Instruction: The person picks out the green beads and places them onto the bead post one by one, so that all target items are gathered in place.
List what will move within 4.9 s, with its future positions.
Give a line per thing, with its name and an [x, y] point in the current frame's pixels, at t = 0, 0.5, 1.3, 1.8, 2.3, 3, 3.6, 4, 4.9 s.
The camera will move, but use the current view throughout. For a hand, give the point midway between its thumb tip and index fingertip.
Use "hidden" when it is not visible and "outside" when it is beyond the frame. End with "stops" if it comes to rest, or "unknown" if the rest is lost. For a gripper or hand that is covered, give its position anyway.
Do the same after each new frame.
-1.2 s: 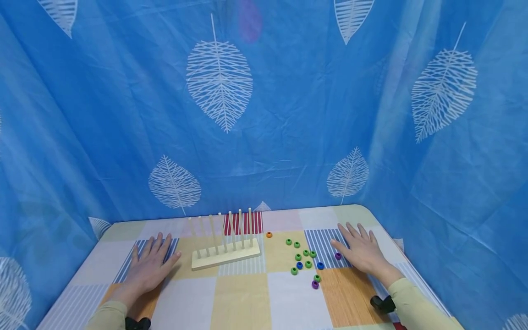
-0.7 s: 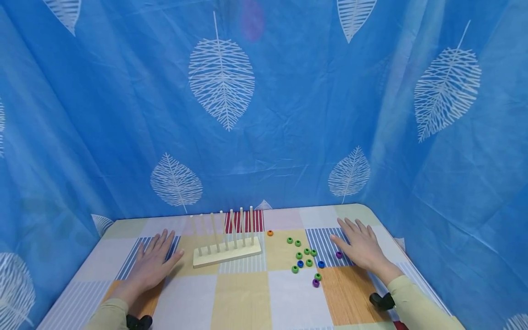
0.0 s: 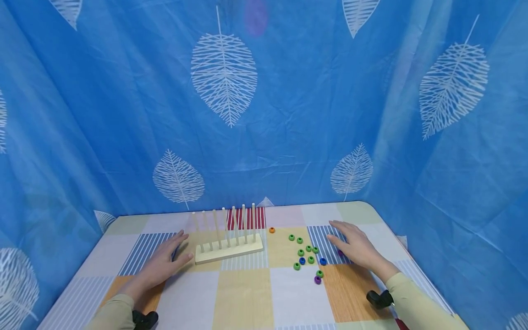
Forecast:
left hand: [191, 244] [198, 253] [202, 257] stops
right hand: [332, 230] [325, 238] [320, 248] [318, 249] stops

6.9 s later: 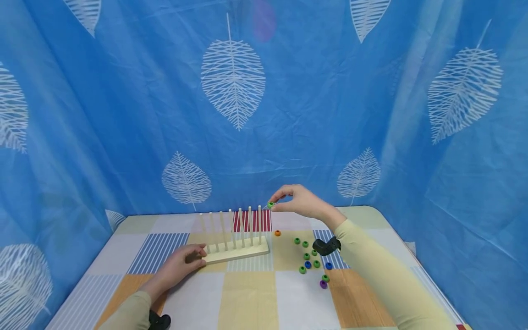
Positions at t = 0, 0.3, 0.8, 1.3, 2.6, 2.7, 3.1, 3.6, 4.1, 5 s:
green bead: [271, 204] [254, 203] [224, 203] [209, 206] [201, 208] [201, 209] [200, 212] [209, 251] stops
right hand: [272, 206] [255, 204] [225, 204] [210, 208] [200, 209] [200, 210] [201, 212] [207, 202] [240, 197] [299, 228]

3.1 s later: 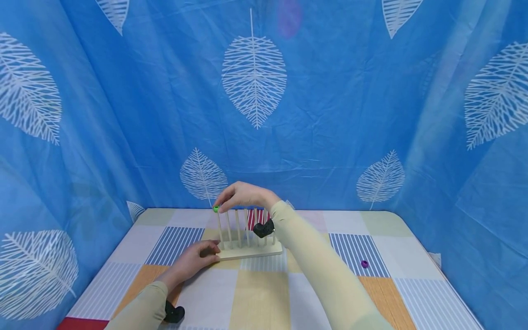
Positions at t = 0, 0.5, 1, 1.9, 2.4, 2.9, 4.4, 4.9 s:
green bead: [216, 209] [224, 249] stops
right hand: [217, 210] [223, 199] [256, 196] [316, 231] [332, 247] [334, 252] [332, 258] [333, 259]

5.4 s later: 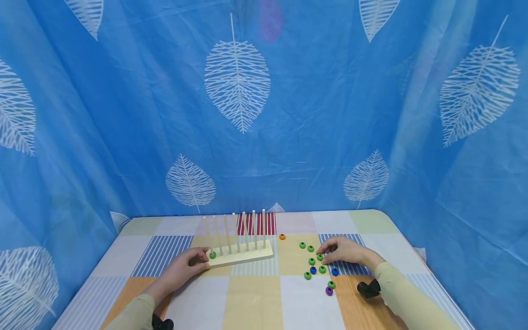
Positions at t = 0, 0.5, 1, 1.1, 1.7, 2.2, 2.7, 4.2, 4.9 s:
green bead: [320, 258] [320, 258] [320, 258] [320, 258] [320, 256] [320, 256] [316, 233] [261, 202] [242, 201]
right hand: [322, 259] [322, 260] [322, 258] [322, 259] [322, 258] [322, 258] [317, 236] [262, 204] [243, 203]

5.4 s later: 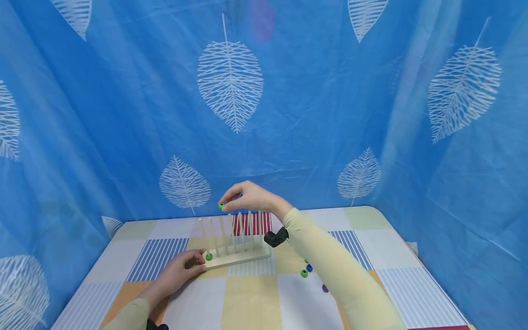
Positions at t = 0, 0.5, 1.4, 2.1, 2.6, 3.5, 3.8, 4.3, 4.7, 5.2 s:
green bead: [222, 205] [207, 213] [200, 216] [200, 217] [208, 253] stops
right hand: [223, 207] [207, 215] [200, 217] [200, 218] [203, 213] [278, 209] [297, 226] [312, 243] stops

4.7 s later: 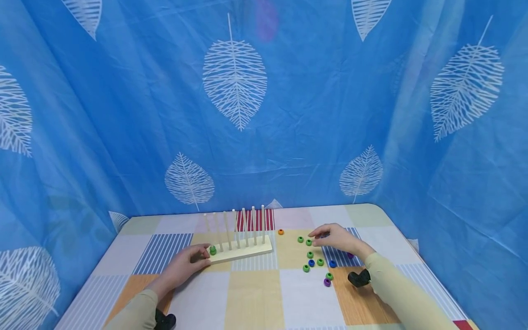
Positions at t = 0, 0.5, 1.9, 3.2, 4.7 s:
green bead: [309, 242] [309, 242] [309, 242] [309, 243] [297, 218]
right hand: [314, 241] [313, 241] [311, 243] [311, 244] [299, 220]

